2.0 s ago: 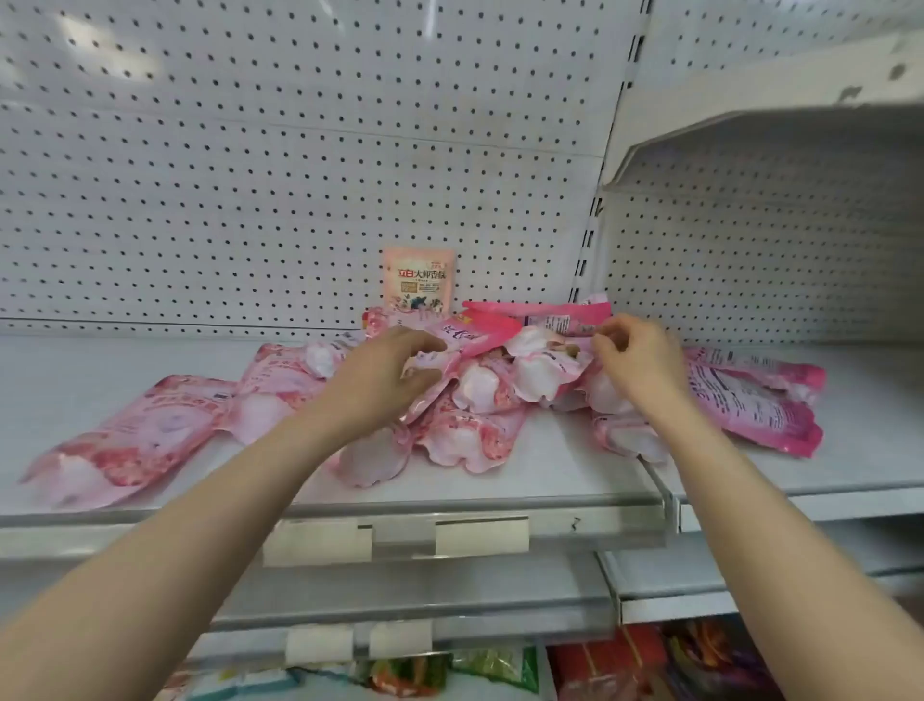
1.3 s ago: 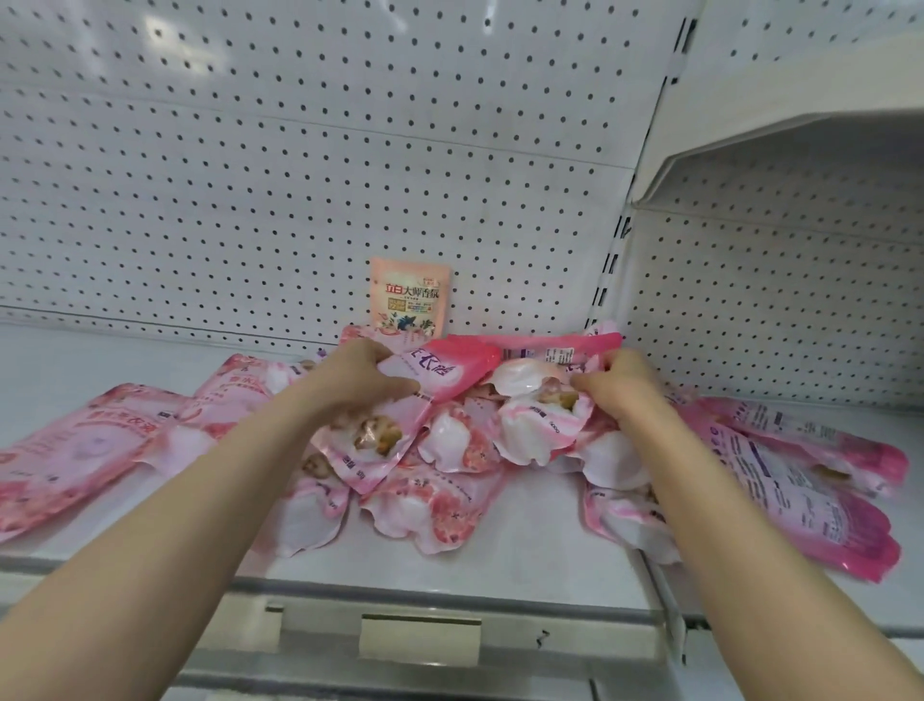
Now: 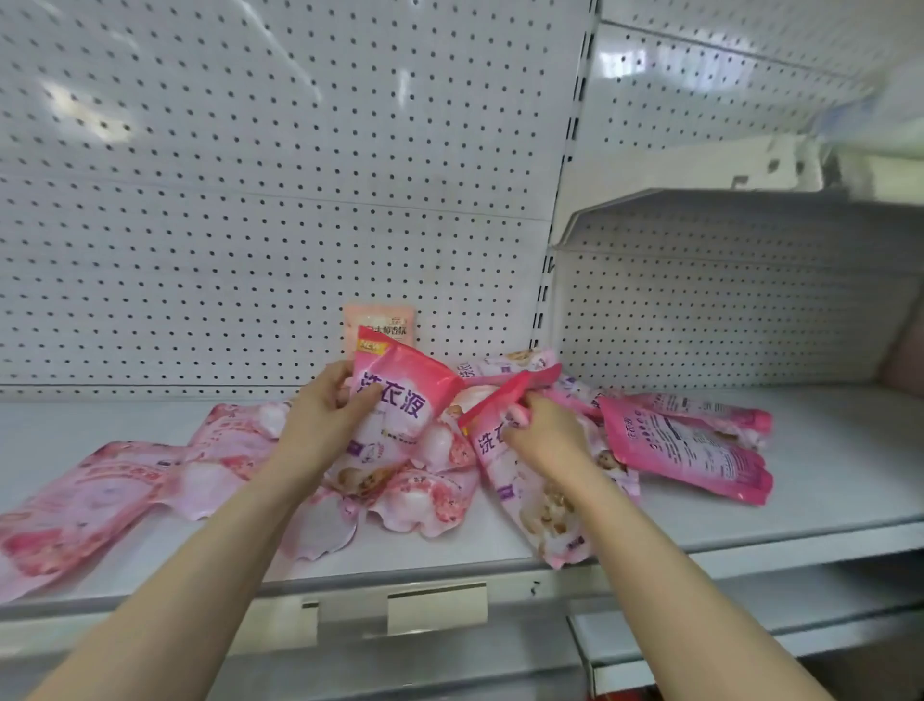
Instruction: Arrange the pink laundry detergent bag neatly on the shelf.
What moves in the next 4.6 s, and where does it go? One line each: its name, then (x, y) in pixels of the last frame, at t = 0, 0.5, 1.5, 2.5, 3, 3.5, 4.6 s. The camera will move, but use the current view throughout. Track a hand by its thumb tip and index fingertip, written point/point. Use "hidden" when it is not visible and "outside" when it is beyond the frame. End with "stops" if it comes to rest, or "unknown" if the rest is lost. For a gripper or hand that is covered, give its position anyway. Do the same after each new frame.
bright pink laundry detergent bag: (390, 415) (367, 398) (563, 453) (477, 442) stops
bright pink laundry detergent bag: (528, 477) (523, 425) (493, 424) (556, 424) stops
bright pink laundry detergent bag: (686, 448) (686, 448) (686, 448) (686, 448) (736, 418) (737, 437) (695, 428)
bright pink laundry detergent bag: (700, 413) (700, 413) (700, 413) (700, 413) (700, 413) (700, 413) (802, 475)
pale pink floral perfume detergent bag: (426, 497) (426, 497) (435, 495) (347, 493) stops
left hand: (378, 387)/(376, 371) (352, 360)/(336, 353) (449, 494)/(460, 457) (472, 501)/(430, 421) (618, 509)/(623, 461) (733, 502)/(674, 423) (709, 476)/(647, 435)
right hand: (502, 428)/(506, 406) (548, 398)/(555, 370) (574, 394)/(622, 438) (657, 401)/(650, 380) (752, 404)/(740, 402) (740, 401)/(720, 412) (760, 461)/(751, 446)

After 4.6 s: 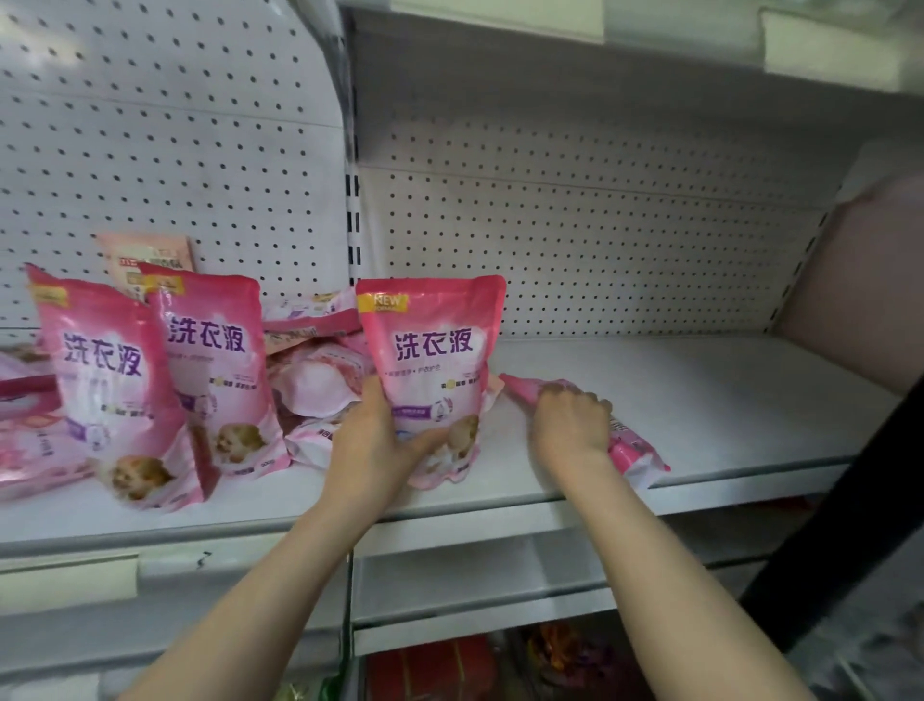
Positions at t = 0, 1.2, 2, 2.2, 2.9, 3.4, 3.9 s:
bright pink laundry detergent bag: (430, 376) (474, 373) (576, 367) (563, 373) (570, 348) stops
bright pink laundry detergent bag: (599, 429) (586, 337) (607, 275) stops
bright pink laundry detergent bag: (385, 347) (385, 347) (385, 347) (385, 347) (385, 338) (397, 334) (474, 408)
left hand: (453, 431)/(396, 384) (466, 437)/(434, 385) (357, 467)/(352, 425) (360, 467)/(356, 420) (362, 465)/(356, 420) (394, 429)/(332, 355) (453, 476)/(432, 395)
right hand: (557, 414)/(558, 397) (618, 275)/(610, 274) (623, 317)/(630, 309) (616, 322)/(645, 288) (414, 346)/(415, 355) (441, 246)/(425, 241) (488, 352)/(505, 292)

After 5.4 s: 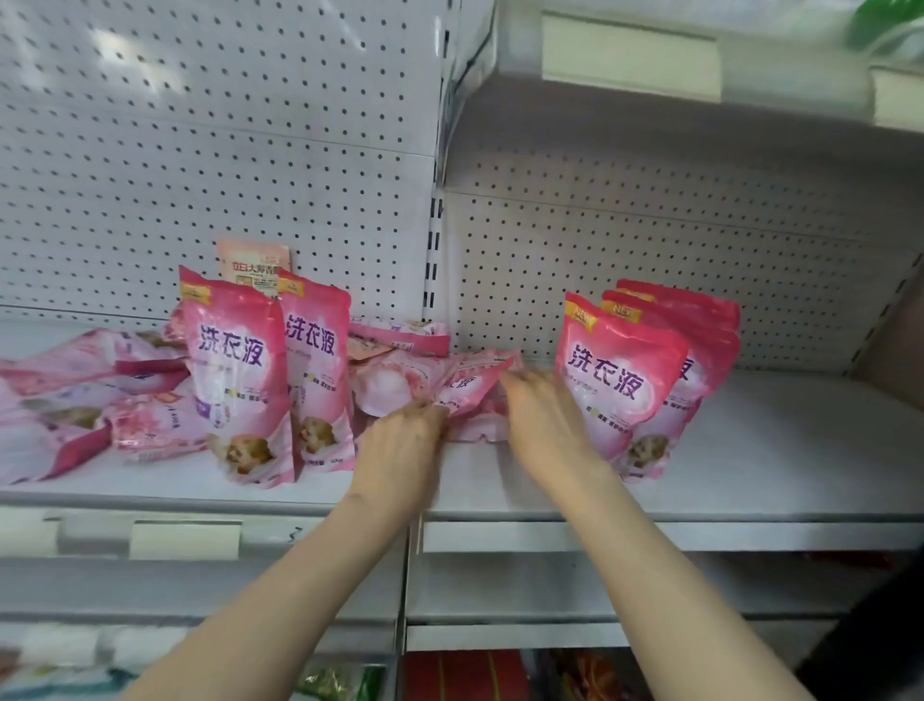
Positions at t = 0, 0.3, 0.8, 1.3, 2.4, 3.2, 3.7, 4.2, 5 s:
bright pink laundry detergent bag: (614, 387) (614, 387) (614, 387) (614, 387) (614, 387) (614, 387) (621, 396) (631, 400) (650, 399)
bright pink laundry detergent bag: (465, 387) (431, 409) (407, 403) (411, 407) (414, 409) (468, 385) (512, 391) (547, 388) (526, 391)
pale pink floral perfume detergent bag: (491, 412) (491, 412) (476, 395) (479, 397) (510, 328) (491, 332) stops
pale pink floral perfume detergent bag: (393, 383) (393, 383) (393, 383) (393, 383) (393, 383) (393, 383) (393, 383) (393, 383) (421, 407)
left hand: (431, 440)/(435, 442) (388, 409)/(397, 410) (353, 461)/(400, 373) (349, 472)/(371, 377) (373, 490)/(385, 404) (472, 469)/(425, 379) (511, 469)/(482, 376) (541, 461)/(514, 373) (443, 454)/(455, 419)
right hand: (525, 405)/(501, 378) (488, 386)/(482, 398) (490, 387)/(502, 362) (500, 366)/(507, 363) (446, 343)/(463, 294) (484, 304)/(496, 291) (660, 330)/(665, 336) (653, 327)/(656, 332) (535, 340)/(522, 313)

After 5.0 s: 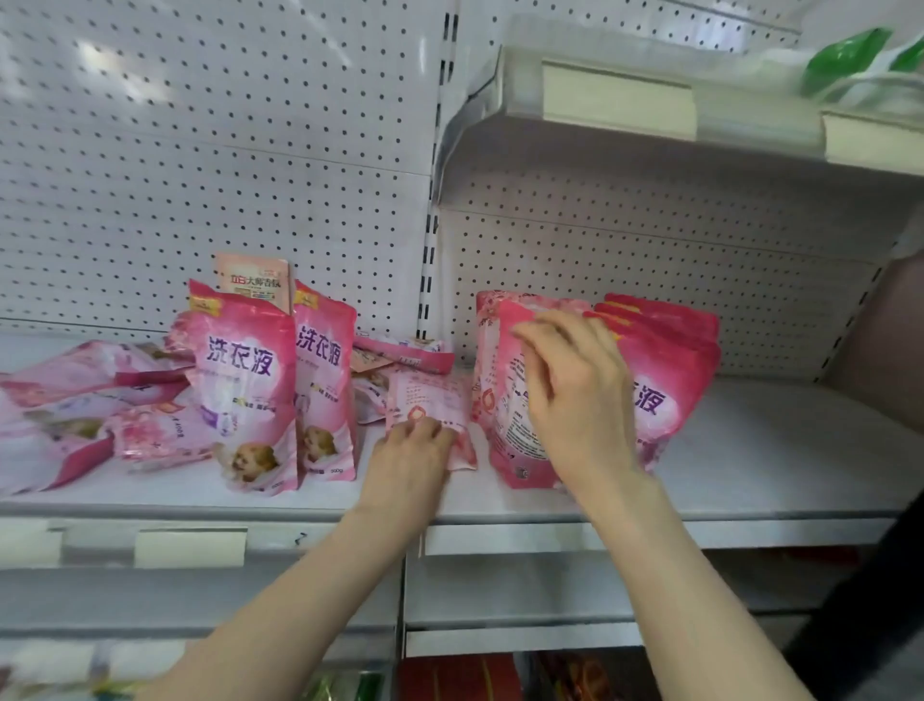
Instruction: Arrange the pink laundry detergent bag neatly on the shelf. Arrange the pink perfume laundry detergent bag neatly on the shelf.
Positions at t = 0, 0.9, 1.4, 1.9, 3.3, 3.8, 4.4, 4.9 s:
bright pink laundry detergent bag: (523, 397) (544, 392) stops
pale pink floral perfume detergent bag: (429, 412) (405, 420) (390, 457) (36, 470) outside outside outside outside
bright pink laundry detergent bag: (65, 431) (65, 431) (65, 431) hidden (42, 305) (82, 325) (9, 303) (9, 303)
left hand: (443, 460)/(454, 426) (397, 480)/(394, 454) (414, 459)/(391, 419) (48, 466)/(43, 443) outside outside outside outside
right hand: (533, 349)/(521, 325) (419, 383)/(446, 341) (448, 420)/(450, 352) (263, 425)/(251, 438) (56, 280)/(115, 222) (90, 276)/(110, 263) outside (13, 279)/outside

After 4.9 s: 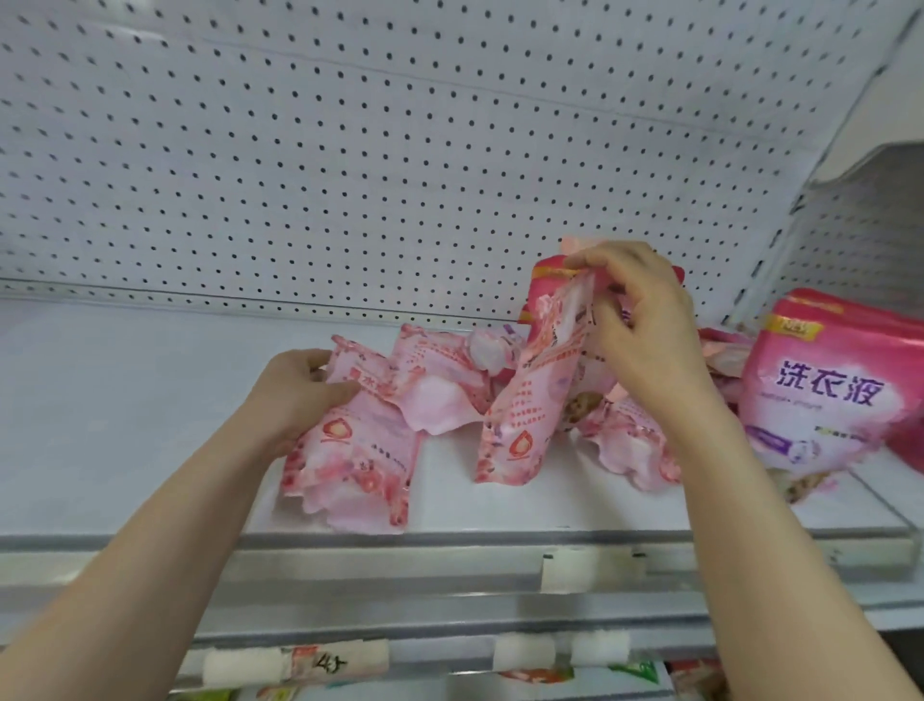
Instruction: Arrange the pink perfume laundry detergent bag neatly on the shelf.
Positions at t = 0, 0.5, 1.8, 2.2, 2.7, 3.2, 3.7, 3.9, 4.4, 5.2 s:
pale pink floral perfume detergent bag: (537, 383) (373, 362) (373, 362) (373, 362) (373, 362) (550, 389) (444, 392) (445, 387) (432, 388) (432, 388)
bright pink laundry detergent bag: (585, 347) (585, 347) (585, 347) (585, 347) (585, 347) (608, 339) (546, 345) stops
pale pink floral perfume detergent bag: (354, 441) (262, 306) (237, 313) (263, 313) (281, 321) stops
pale pink floral perfume detergent bag: (437, 379) (437, 379) (422, 283) (393, 321) (399, 244) stops
pale pink floral perfume detergent bag: hidden hidden hidden hidden hidden hidden (676, 347) (676, 347) (674, 346) (640, 423)
left hand: (355, 391)/(352, 372) (255, 279)/(255, 262) (214, 269)/(236, 274) (255, 275)/(264, 251) (284, 261)/(250, 180) (517, 380)/(515, 365) (396, 377)/(392, 403) (398, 380)/(398, 395) (374, 435)/(338, 436) (627, 471)/(622, 423)
right hand: (611, 303)/(564, 267) (478, 278)/(460, 268) (401, 262)/(413, 259) (407, 282)/(411, 286) (676, 242)/(696, 179) (611, 294)/(609, 320) (553, 288)/(515, 317) (554, 337)/(547, 310) (594, 356)/(577, 334) (679, 464)/(650, 440)

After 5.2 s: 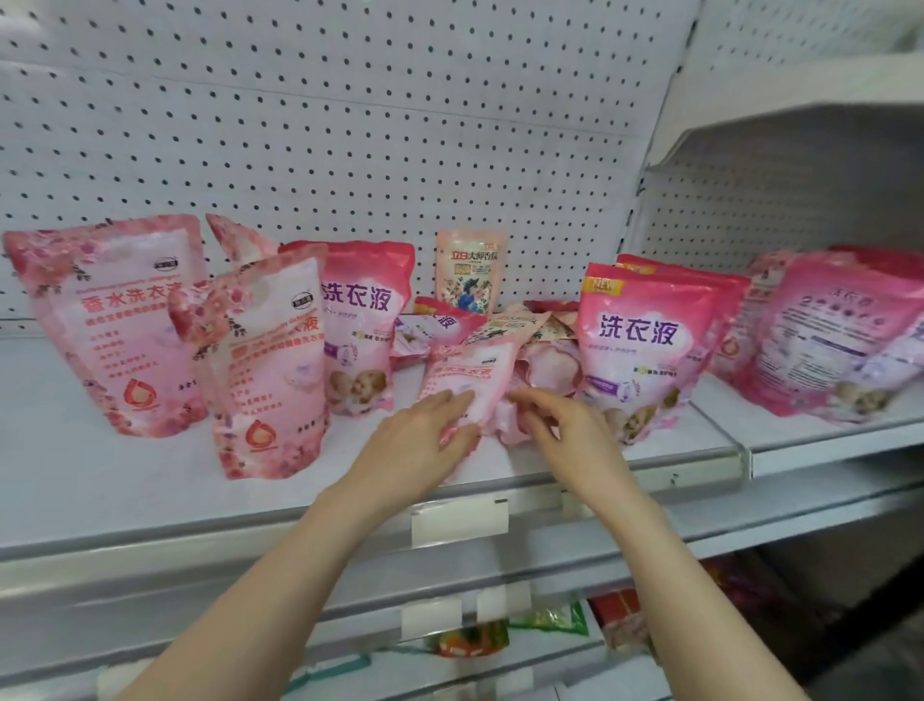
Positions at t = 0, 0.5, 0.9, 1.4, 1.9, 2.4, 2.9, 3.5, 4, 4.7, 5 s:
pale pink floral perfume detergent bag: (263, 364) (263, 364) (263, 364) (266, 368) (148, 372) (131, 368) stops
pale pink floral perfume detergent bag: (471, 379) (410, 408) (458, 364) (385, 366) (314, 351) (308, 350) (323, 352) (323, 352) (323, 352) (323, 352) (316, 359)
pale pink floral perfume detergent bag: (515, 419) (515, 419) (515, 419) (515, 419) (515, 419) (515, 419) (515, 419) (508, 412) (459, 425) (445, 374) (436, 370)
left hand: (476, 426)/(478, 386) (418, 424)/(431, 410) (386, 405)/(411, 383) (276, 364)/(189, 306) (110, 364)/(108, 370) (121, 365)/outside (476, 431)/(488, 384) (493, 457)/(485, 436) (498, 429)/(480, 410) (300, 294)/(282, 225) (296, 271)/(279, 260)
right hand: (529, 416)/(504, 399) (497, 412)/(500, 384) (488, 364)/(492, 314) (392, 282)/(413, 284) (294, 250)/(304, 255) (354, 250)/(356, 251) (574, 426)/(566, 390) (590, 426)/(577, 412) (570, 415)/(541, 407) (446, 281)/(449, 289) (433, 277)/(434, 281)

